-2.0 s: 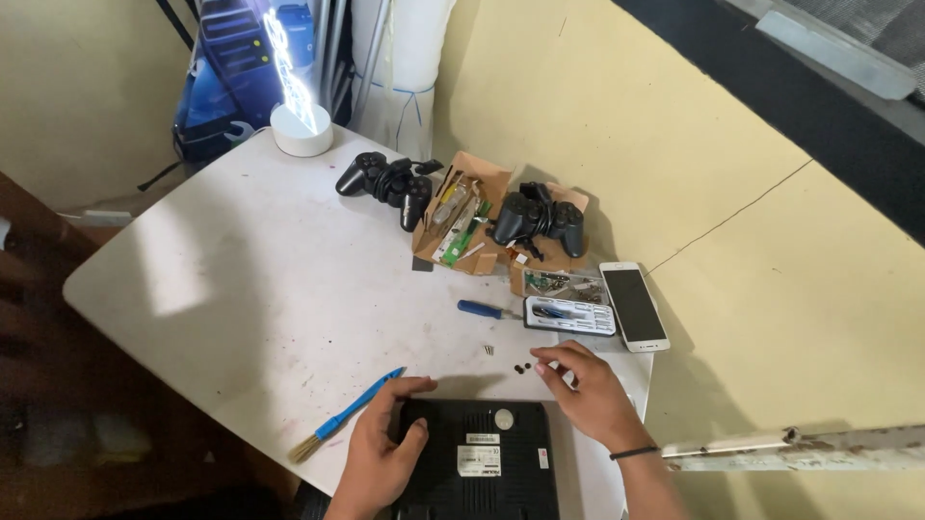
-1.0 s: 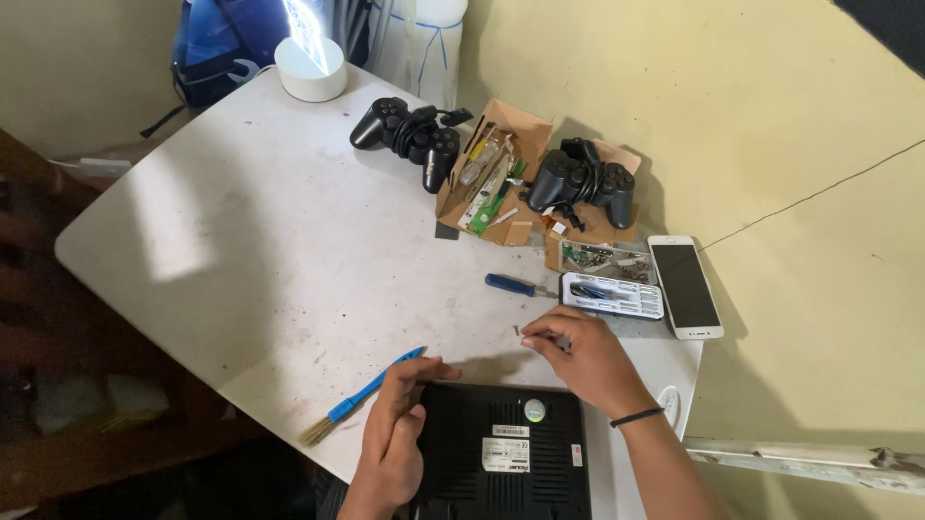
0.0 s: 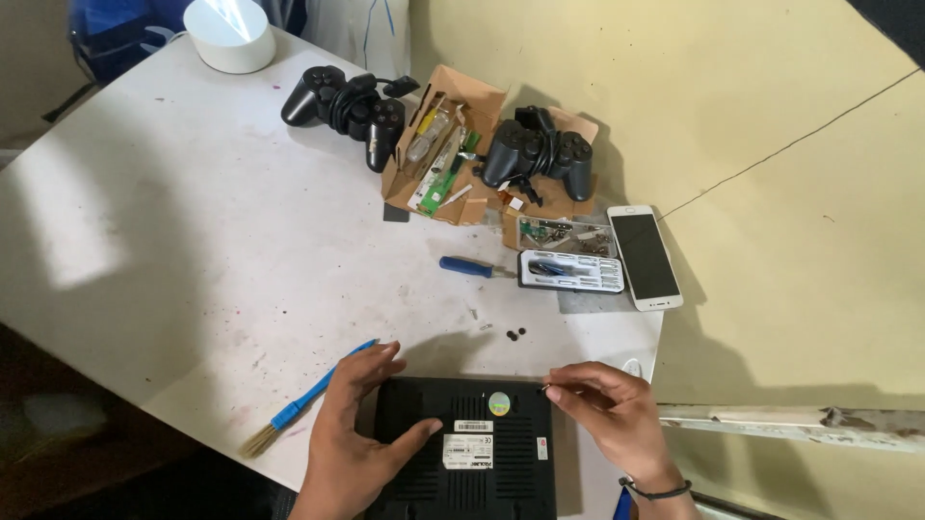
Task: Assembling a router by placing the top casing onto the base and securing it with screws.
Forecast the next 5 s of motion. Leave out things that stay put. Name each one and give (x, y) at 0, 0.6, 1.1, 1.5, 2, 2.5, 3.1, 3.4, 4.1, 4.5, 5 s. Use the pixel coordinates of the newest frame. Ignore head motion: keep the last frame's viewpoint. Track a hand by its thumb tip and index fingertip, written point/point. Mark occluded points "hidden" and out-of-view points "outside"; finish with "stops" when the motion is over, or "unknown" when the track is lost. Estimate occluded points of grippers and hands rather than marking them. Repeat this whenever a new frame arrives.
blue-handled screwdriver: (474, 267) (474, 267) (474, 267) (474, 267) (466, 268) (611, 343) (595, 379) (590, 382) (582, 387) (577, 392) (556, 393)
left hand: (433, 422)/(393, 347) (430, 421)/(401, 364) (433, 424)/(413, 374) (456, 432)/(472, 398) (534, 435)/(520, 393) (534, 431)/(518, 388) (550, 439)/(516, 387) (551, 439)/(514, 390) (551, 438)/(513, 384) stops
right hand: (552, 394)/(552, 377) (547, 398)/(538, 388) (545, 400)/(531, 393) (546, 397)/(536, 385) (468, 288)/(464, 258) (612, 355)/(608, 336) (587, 388)/(609, 366) (583, 392)/(606, 370) (573, 395)/(593, 375) (557, 411)/(587, 335) (546, 396)/(559, 355)

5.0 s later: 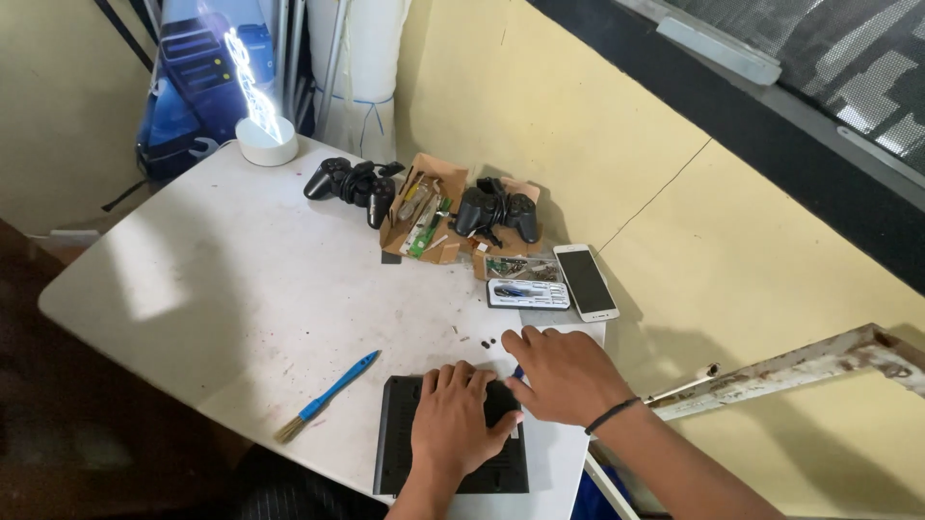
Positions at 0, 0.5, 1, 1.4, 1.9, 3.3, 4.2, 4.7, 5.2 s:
right hand: (510, 380)/(517, 347) (518, 382)/(532, 364) (533, 373)/(542, 358) (533, 377)/(538, 363) (531, 377)/(539, 363) (514, 375)/(533, 363) (550, 376)/(528, 369) (524, 375)/(544, 382) (528, 378)/(535, 368)

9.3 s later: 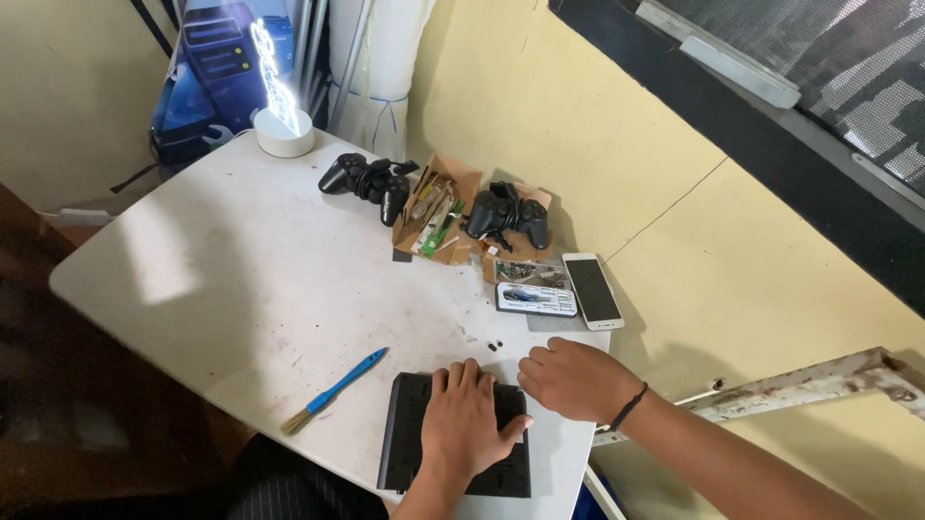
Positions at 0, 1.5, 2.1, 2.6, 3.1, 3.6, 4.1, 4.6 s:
black router: (455, 433) (456, 433) (455, 438) (454, 438) (456, 440) (455, 438) (450, 437) (436, 436)
blue-handled screwdriver: hidden hidden hidden (540, 391) (538, 393) (536, 396) (556, 367) (548, 362)
left hand: (532, 417)/(485, 389) (535, 414)/(485, 393) (535, 418)/(484, 396) (537, 420)/(487, 391) (536, 420)/(487, 394) (537, 418)/(487, 394) (530, 419)/(481, 390) (512, 414)/(467, 387)
right hand: (538, 375)/(543, 381) (551, 392)/(546, 389) (525, 386)/(543, 392) (549, 396)/(553, 394) (549, 382)/(549, 388) (535, 399)/(567, 410) (554, 366)/(550, 363) (503, 349)/(497, 346)

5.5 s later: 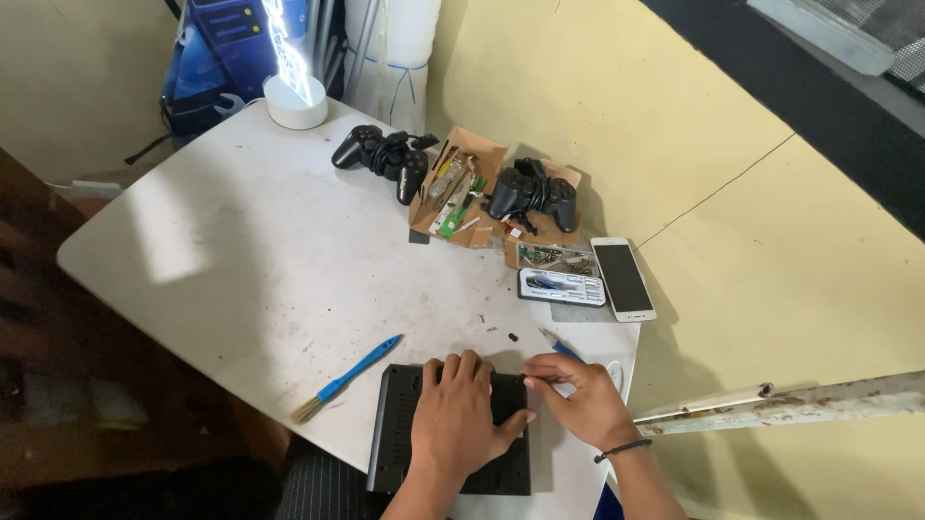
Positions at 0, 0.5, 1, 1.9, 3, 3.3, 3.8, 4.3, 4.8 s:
black router: (449, 429) (449, 429) (450, 428) (449, 428) (479, 440) (504, 440) (505, 442) (514, 453) (510, 449)
left hand: (532, 412)/(483, 376) (533, 410)/(483, 372) (531, 408)/(485, 373) (533, 408)/(484, 374) (570, 470)/(531, 386) (467, 382)/(435, 357) (459, 402)/(443, 379) (469, 411)/(452, 385) (467, 412)/(449, 386)
right hand: (528, 384)/(527, 362) (525, 371)/(517, 370) (522, 376)/(516, 376) (520, 378)/(513, 374) (538, 430)/(533, 417) (562, 432)/(551, 413) (565, 421)/(568, 402) (538, 344)/(532, 337) (495, 332)/(494, 335)

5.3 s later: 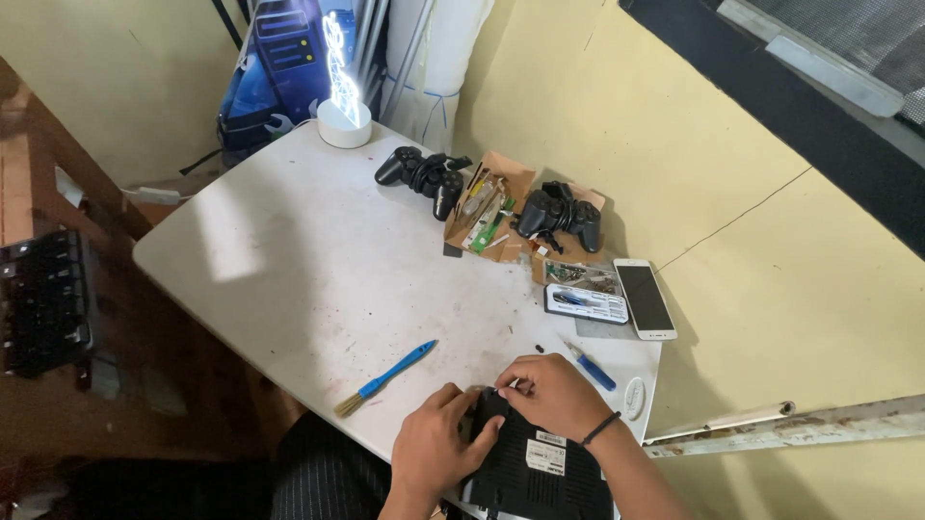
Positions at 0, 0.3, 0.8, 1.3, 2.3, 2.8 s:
blue-handled screwdriver: (593, 368) (593, 368) (593, 368) (593, 368) (544, 357) (525, 373)
right hand: (500, 390)/(495, 395) (501, 391)/(495, 397) (498, 390)/(496, 400) (508, 387)/(494, 382) (551, 357)/(541, 353) (524, 368)/(516, 369)

